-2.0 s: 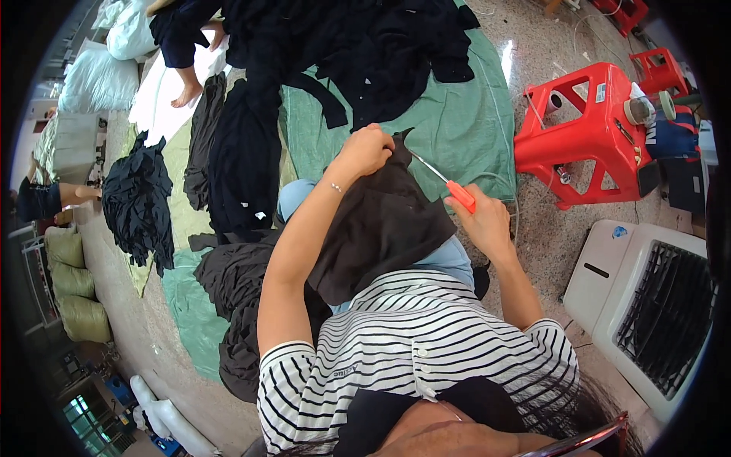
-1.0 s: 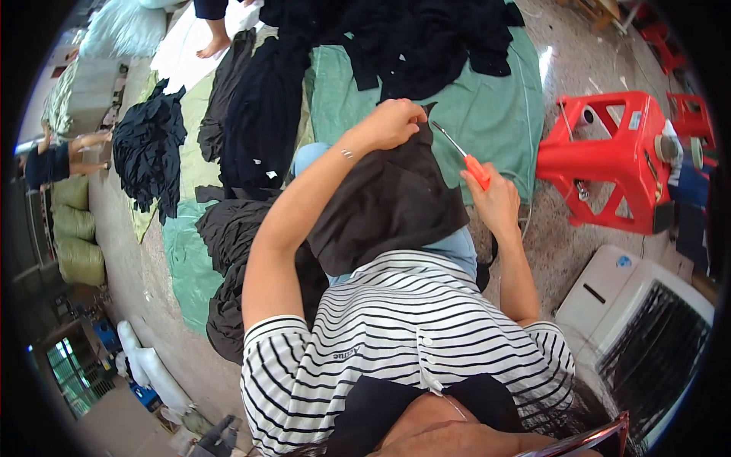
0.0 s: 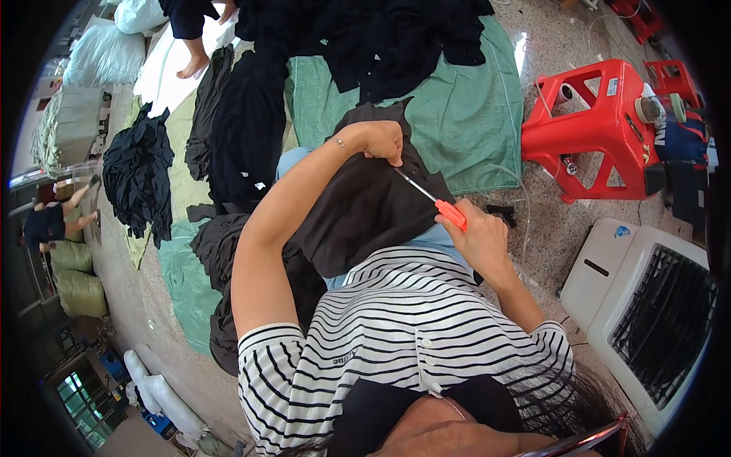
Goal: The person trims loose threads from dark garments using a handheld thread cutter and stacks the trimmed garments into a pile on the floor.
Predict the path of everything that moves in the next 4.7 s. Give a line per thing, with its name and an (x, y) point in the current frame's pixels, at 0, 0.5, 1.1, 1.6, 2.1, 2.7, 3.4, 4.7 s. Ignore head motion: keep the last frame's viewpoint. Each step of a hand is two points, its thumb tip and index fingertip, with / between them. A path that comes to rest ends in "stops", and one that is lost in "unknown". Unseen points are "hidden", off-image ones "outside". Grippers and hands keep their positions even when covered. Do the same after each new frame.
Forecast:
orange-handled thread cutter: (445, 210) (471, 227) (492, 210) (519, 183) (520, 139) (478, 116) (461, 100) (482, 92)
dark grey-brown garment: (365, 206) (371, 209) (378, 206) (338, 207) (249, 199) (188, 241) (242, 231) (242, 231)
bundle of dark grey-brown garments: hidden hidden hidden hidden hidden hidden (249, 342) (183, 389)
left hand: (395, 167)/(391, 164) (413, 171)/(409, 172) (422, 134)/(412, 128) (434, 229)/(458, 172) (146, 218)/(143, 209) (116, 262)/(115, 259) (276, 375)/(243, 335) (194, 419)/(184, 424)
right hand: (440, 220)/(460, 216) (463, 234)/(483, 235) (480, 214)/(493, 215) (509, 183)/(516, 180) (504, 141)/(515, 135) (465, 125)/(477, 115) (446, 113)/(455, 97) (469, 101)/(483, 87)

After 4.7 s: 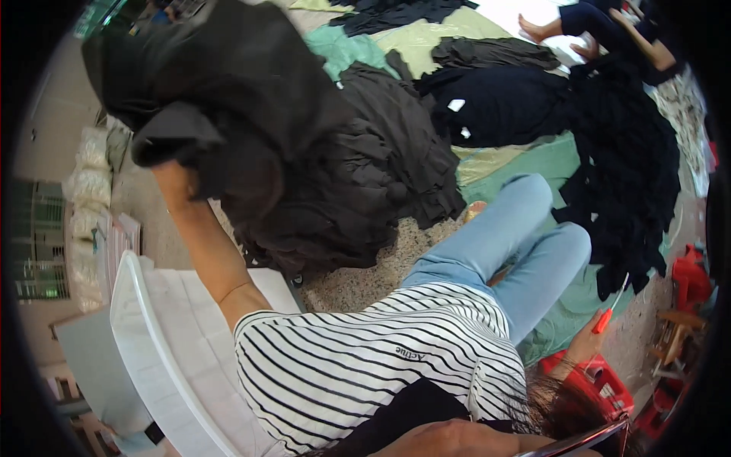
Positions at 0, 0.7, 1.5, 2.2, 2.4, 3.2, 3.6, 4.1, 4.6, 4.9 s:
orange-handled thread cutter: (604, 318) (564, 343) (561, 309) (560, 307) (592, 342) (633, 368) (561, 340) (601, 361) (621, 273) (582, 314)
bundle of dark grey-brown garments: (228, 97) (551, 259) (546, 250) (551, 235) (566, 261) stops
dark grey-brown garment: hidden (548, 261) (534, 257) (528, 277) (538, 279) (578, 247) (514, 257) (547, 275) (546, 260) (540, 268)
left hand: (188, 126)/(171, 111) (534, 236)/(544, 235) (503, 257)/(519, 244) (514, 274)/(531, 267) (508, 267)/(528, 250) (484, 143)/(489, 113) (435, 242)/(444, 226) (478, 244)/(482, 242) (523, 237)/(534, 230) (553, 260)/(560, 259)
right hand: (599, 312)/(605, 317) (561, 336)/(567, 340) (542, 311)/(579, 298) (539, 315)/(570, 296) (581, 342)/(606, 332) (625, 356)/(649, 357) (551, 345)/(573, 338) (592, 353)/(618, 354) (613, 278)/(634, 271) (573, 314)/(593, 306)

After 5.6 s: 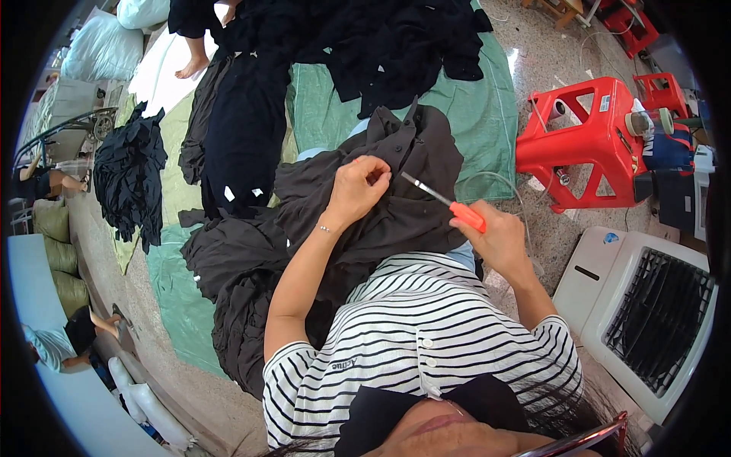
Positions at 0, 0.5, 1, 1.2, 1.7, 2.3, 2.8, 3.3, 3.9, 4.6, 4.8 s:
orange-handled thread cutter: (461, 213) (465, 193) (477, 243) (468, 242) (496, 248) (484, 246) (528, 201) (539, 163) (524, 140) (500, 157) (481, 153)
dark grey-brown garment: (386, 211) (390, 207) (377, 227) (375, 226) (377, 231) (381, 229) (392, 200) (369, 197) (108, 262) (235, 244) (235, 244)
dark grey-brown garment: hidden hidden hidden hidden hidden hidden hidden hidden (367, 200) (367, 200) (378, 188)
left hand: (385, 174)/(385, 166) (393, 155)/(393, 147) (401, 197)/(398, 192) (401, 194)/(397, 193) (420, 207)/(420, 195) (427, 186)/(415, 197) (426, 126)/(417, 125) (453, 205)/(455, 184) unknown
right hand: (455, 223)/(476, 215) (458, 202)/(479, 199) (471, 251)/(486, 238) (462, 253)/(482, 246) (486, 258)/(504, 252) (480, 255)/(497, 251) (517, 201)/(524, 197) (528, 164)/(532, 161) (510, 141)/(520, 130) (486, 166)/(497, 153) (471, 163)/(479, 145)

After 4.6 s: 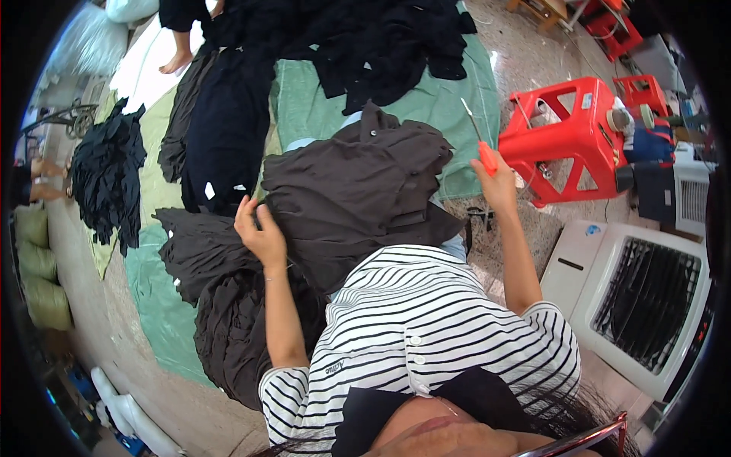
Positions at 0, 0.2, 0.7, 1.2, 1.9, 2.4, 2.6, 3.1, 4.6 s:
orange-handled thread cutter: (485, 153) (467, 149) (476, 197) (413, 124) (606, 47) (448, 138) (460, 170) (459, 154) (463, 217)
dark grey-brown garment: (354, 200) (363, 185) (354, 189) (353, 189) (398, 183) (372, 198) (370, 204) (369, 199) (350, 209)
left hand: (260, 206)/(255, 200) (395, 215)/(387, 203) (375, 220)/(363, 201) (373, 244)/(356, 218) (343, 233)/(325, 225) (371, 153)/(371, 142) (374, 154)/(378, 143) (379, 127)/(381, 121) (398, 180)/(394, 174)
right hand: (473, 161)/(482, 149) (457, 158)/(465, 141) (465, 206)/(472, 179) (408, 152)/(409, 110) (579, 42)/(594, 30) (447, 151)/(448, 119) (458, 184)/(468, 169) (455, 166)/(478, 160) (461, 229)/(478, 218)

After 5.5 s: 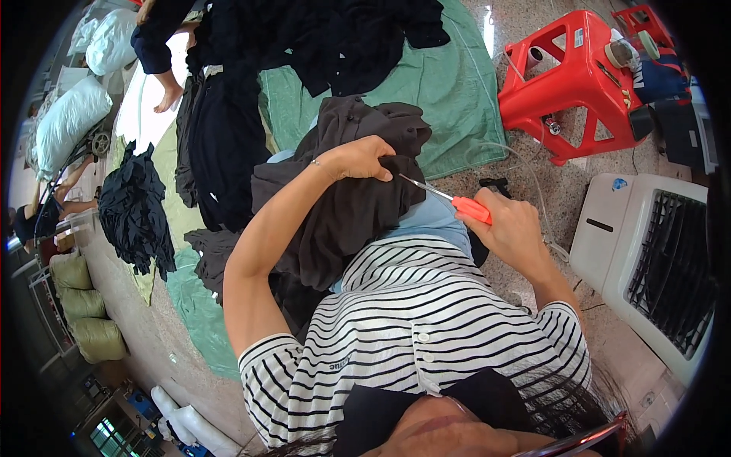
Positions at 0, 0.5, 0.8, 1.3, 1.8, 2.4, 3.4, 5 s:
orange-handled thread cutter: (465, 206) (507, 165) (510, 160) (496, 147) (467, 109) (459, 110) (396, 36) (431, 149)
dark grey-brown garment: (348, 211) (350, 193) (354, 193) (313, 214) (188, 276) (237, 265) (208, 255) (208, 255)
dark grey-brown garment: hidden hidden hidden hidden (349, 191) (349, 191) (362, 161) (363, 195)
left hand: (386, 179)/(392, 168) (362, 86)/(344, 75) (361, 95)/(361, 95) (418, 230)/(425, 220) (106, 353)/(97, 358) (220, 270)/(206, 265) (361, 203)/(349, 195) (361, 138)/(359, 130)
right hand: (462, 217)/(482, 208) (494, 169)/(508, 170) (499, 163)/(512, 166) (484, 151)/(495, 147) (451, 114)/(464, 109) (446, 120)/(456, 104) (399, 55)/(392, 27) (427, 161)/(455, 153)

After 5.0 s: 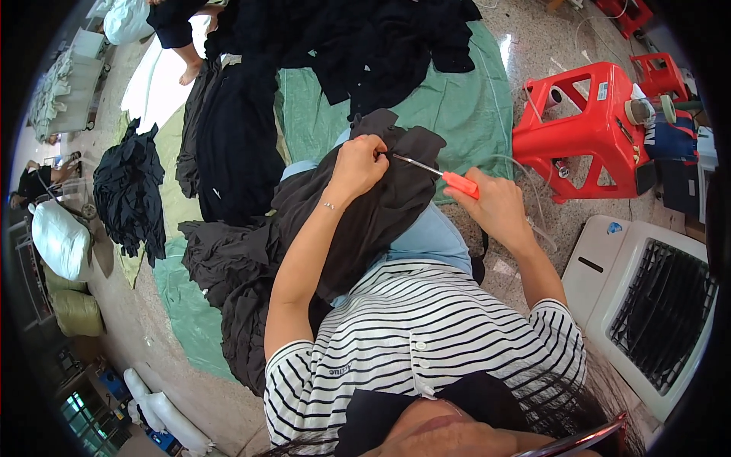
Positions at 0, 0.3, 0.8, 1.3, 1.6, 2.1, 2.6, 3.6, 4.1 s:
orange-handled thread cutter: (453, 181) (487, 177) (469, 239) (480, 227) (486, 224) (488, 207) (534, 188) (485, 135) (483, 142)
dark grey-brown garment: (375, 211) (353, 183) (364, 216) (362, 216) (365, 213) (368, 208) (350, 197) (185, 306) (233, 265)
left hand: (384, 156)/(382, 149) (416, 196)/(412, 183) (406, 181)/(396, 184) (413, 184)/(404, 180) (415, 169)/(410, 171) (413, 152)/(408, 161) (446, 181)/(455, 155) (84, 373)/(79, 374) (187, 268)/(183, 265)
right hand: (448, 192)/(475, 187) (473, 186)/(491, 184) (464, 247)/(485, 239) (471, 235)/(490, 230) (479, 231)/(499, 230) (478, 213)/(498, 213) (522, 187)/(531, 191) (470, 140)/(481, 135) (475, 154)/(485, 140)

